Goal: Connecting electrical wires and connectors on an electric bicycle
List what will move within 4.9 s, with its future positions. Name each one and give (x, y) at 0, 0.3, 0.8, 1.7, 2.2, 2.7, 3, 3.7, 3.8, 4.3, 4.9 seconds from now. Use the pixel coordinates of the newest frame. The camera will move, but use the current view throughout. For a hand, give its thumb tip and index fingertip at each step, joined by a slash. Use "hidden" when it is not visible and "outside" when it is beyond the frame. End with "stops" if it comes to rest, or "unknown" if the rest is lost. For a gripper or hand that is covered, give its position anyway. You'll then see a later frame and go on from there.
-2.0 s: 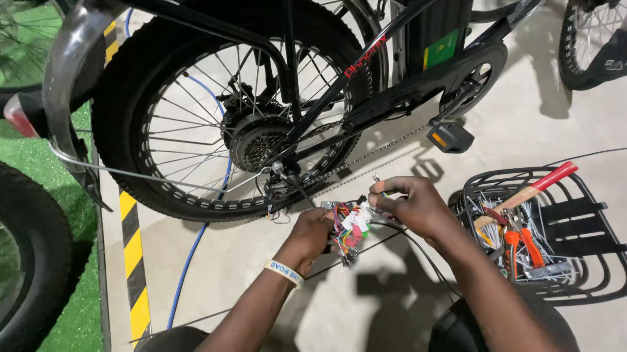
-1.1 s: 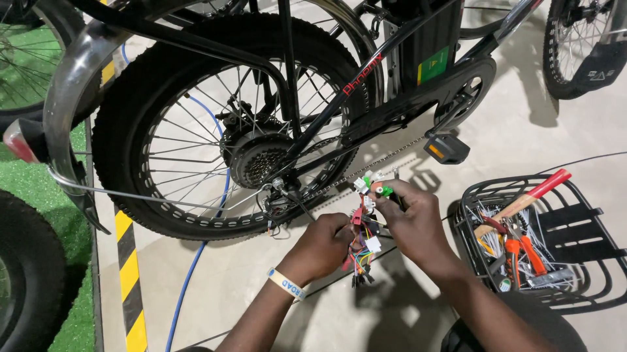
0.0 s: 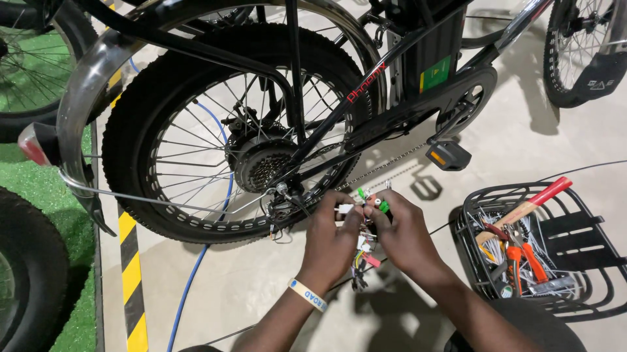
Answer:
controller box with multicolored wires and connectors: (364, 240) (358, 237) (367, 233) (368, 247) (365, 243) (368, 249) (355, 228) (362, 246) (358, 239) (348, 227) (352, 241)
black motor cable with wire terminals: hidden hidden hidden (433, 293) (427, 270) (427, 269) (420, 260) (420, 260) (420, 260) (421, 274) (416, 277)
left hand: (355, 209)/(352, 201) (324, 215)/(339, 182) (351, 220)/(348, 223) (369, 229)/(357, 220) (373, 233)/(365, 229) (383, 240)/(384, 239) (348, 205)/(351, 208) (359, 213)/(364, 225) (352, 207)/(361, 216) (344, 191)/(354, 202) (347, 197)/(362, 194)
right hand: (369, 207)/(370, 204) (365, 208)/(365, 210) (370, 208)/(370, 209) (369, 211)/(370, 207) (373, 214)/(373, 214) (384, 187)/(390, 193) (388, 189)/(397, 187) (356, 212)/(361, 206) (375, 197)/(373, 181) (377, 209)/(390, 151) (375, 202)/(354, 195)

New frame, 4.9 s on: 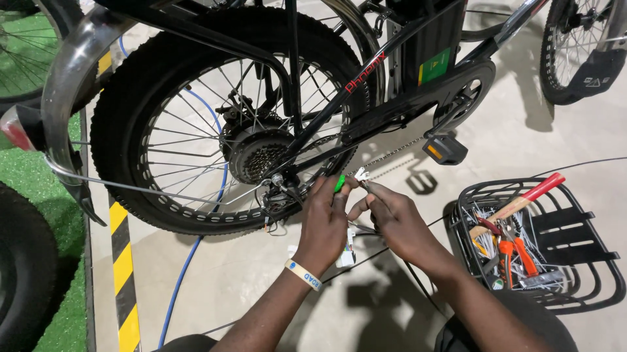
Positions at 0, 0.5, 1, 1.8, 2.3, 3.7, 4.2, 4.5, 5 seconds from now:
controller box with multicolored wires and connectors: (349, 235) (351, 238) (344, 235) (346, 231) (349, 230) (347, 230) (349, 232) (348, 234) (331, 227)
black motor cable with wire terminals: (411, 271) (397, 272) (393, 271) (394, 239) (399, 258) (403, 260) (402, 270) (394, 275) (401, 270)
left hand: (344, 190)/(359, 187) (347, 193)/(354, 194) (339, 185)/(343, 195) (337, 198)/(361, 181) (337, 197)/(358, 197) (345, 188)/(343, 183) (347, 190)/(350, 184) (349, 191)/(352, 185) (339, 187)/(344, 179)
right hand: (373, 196)/(351, 189) (355, 207)/(352, 203) (350, 215)/(349, 206) (361, 197)/(359, 190) (363, 209)/(361, 205) (371, 191)/(357, 187) (369, 204)/(364, 203) (357, 208)/(363, 205) (365, 200)/(366, 195)

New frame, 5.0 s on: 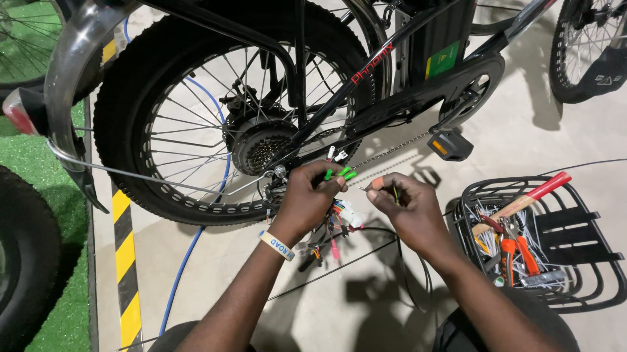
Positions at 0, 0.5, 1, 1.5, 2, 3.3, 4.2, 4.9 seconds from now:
controller box with multicolored wires and connectors: (334, 219) (338, 221) (339, 225) (344, 232) (359, 237) (339, 223) (342, 233) (343, 239)
black motor cable with wire terminals: (404, 264) (420, 267) (428, 270) (432, 276) (431, 287) (424, 256) (436, 267) (389, 232)
left hand: (343, 179)/(349, 172) (348, 186)/(356, 180) (350, 191)/(359, 185) (355, 199)/(362, 194) (363, 204)/(369, 199) (338, 189)/(352, 179) (356, 197)/(365, 196) (358, 204)/(366, 205)
right hand: (370, 193)/(371, 187) (375, 190)/(376, 188) (381, 190)/(381, 192) (379, 200)/(379, 201) (383, 196)/(382, 210) (400, 178)/(404, 173) (386, 196)/(383, 193) (380, 208)/(381, 211)

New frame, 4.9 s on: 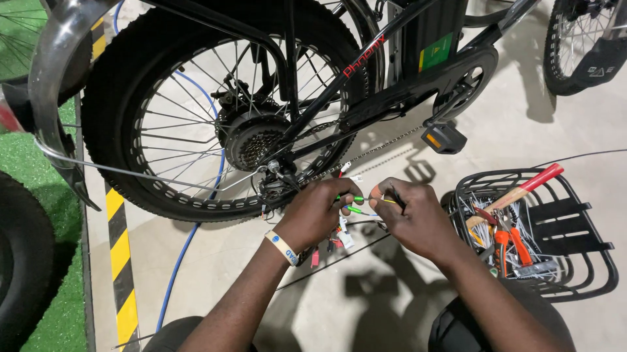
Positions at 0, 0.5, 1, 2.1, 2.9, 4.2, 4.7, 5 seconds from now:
controller box with multicolored wires and connectors: (337, 233) (337, 239) (336, 243) (354, 218) (341, 233) (337, 239) (344, 246) (346, 252)
black motor cable with wire terminals: (382, 225) (377, 226) (369, 238) (417, 246) (415, 233) (386, 225) (383, 230) (380, 236)
left hand: (351, 198)/(360, 199) (354, 205)/(355, 208) (344, 221)/(348, 223) (345, 191)/(351, 186) (354, 190)/(358, 186) (358, 201)/(363, 199) (358, 206)/(362, 207) (360, 208)/(366, 208)
right hand: (373, 201)/(375, 204) (376, 203)/(371, 211) (369, 215)/(367, 225) (406, 175)/(389, 170) (385, 194)/(381, 186) (377, 200)/(378, 203) (374, 203)/(375, 210) (372, 208)/(375, 214)

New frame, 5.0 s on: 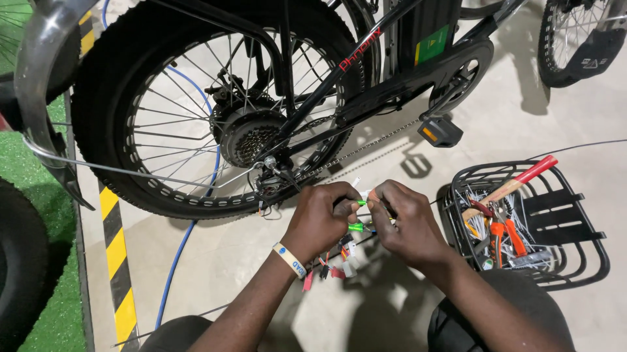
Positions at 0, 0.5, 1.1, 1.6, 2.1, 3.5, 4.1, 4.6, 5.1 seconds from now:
controller box with multicolored wires and connectors: (343, 246) (349, 230) (360, 236) (359, 221) (358, 210) (356, 201) stops
black motor cable with wire terminals: (377, 230) (435, 256) (429, 249) (427, 250) (417, 254) (384, 260) (401, 262) (406, 261) (406, 255)
left hand: (357, 202)/(362, 202) (353, 187)/(355, 176) (373, 226)/(365, 184) (362, 199)/(358, 186) (326, 178)/(333, 177) (348, 168)/(362, 173) (342, 168)/(345, 177) (354, 171)/(355, 182) (346, 161)/(355, 158)
right hand: (369, 202)/(372, 208) (375, 190)/(371, 187) (391, 178)/(387, 178) (424, 147)/(410, 151) (399, 152)/(383, 168) (376, 167)/(368, 174) (349, 183)/(347, 168) (353, 187)/(358, 158) (354, 175)/(353, 167)

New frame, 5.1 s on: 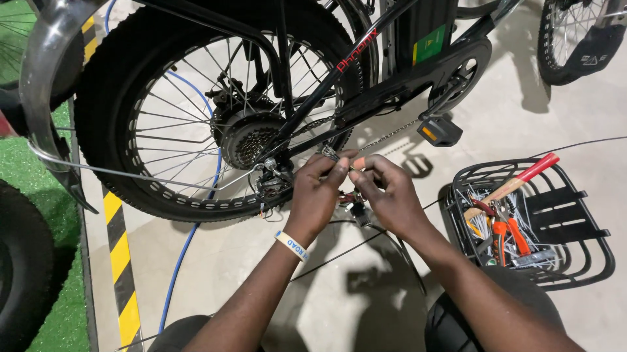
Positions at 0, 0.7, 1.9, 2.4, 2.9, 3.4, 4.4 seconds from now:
controller box with multicolored wires and connectors: (355, 205) (355, 205) (339, 177) (325, 182) (322, 181) (332, 194) (342, 181)
black motor cable with wire terminals: (407, 254) (411, 256) (415, 282) (418, 275) (417, 268) (419, 271) (416, 275)
left hand: (345, 161)/(354, 158) (345, 189)/(343, 196) (335, 167)/(342, 166) (305, 158)/(316, 156) (304, 154)/(311, 155) (318, 158)/(320, 166) (336, 153)/(342, 158)
right hand: (354, 175)/(353, 167) (390, 150)/(378, 151) (389, 165)/(386, 163) (382, 166)/(381, 170) (374, 163)/(377, 166) (376, 165)/(374, 169) (398, 156)/(396, 157)

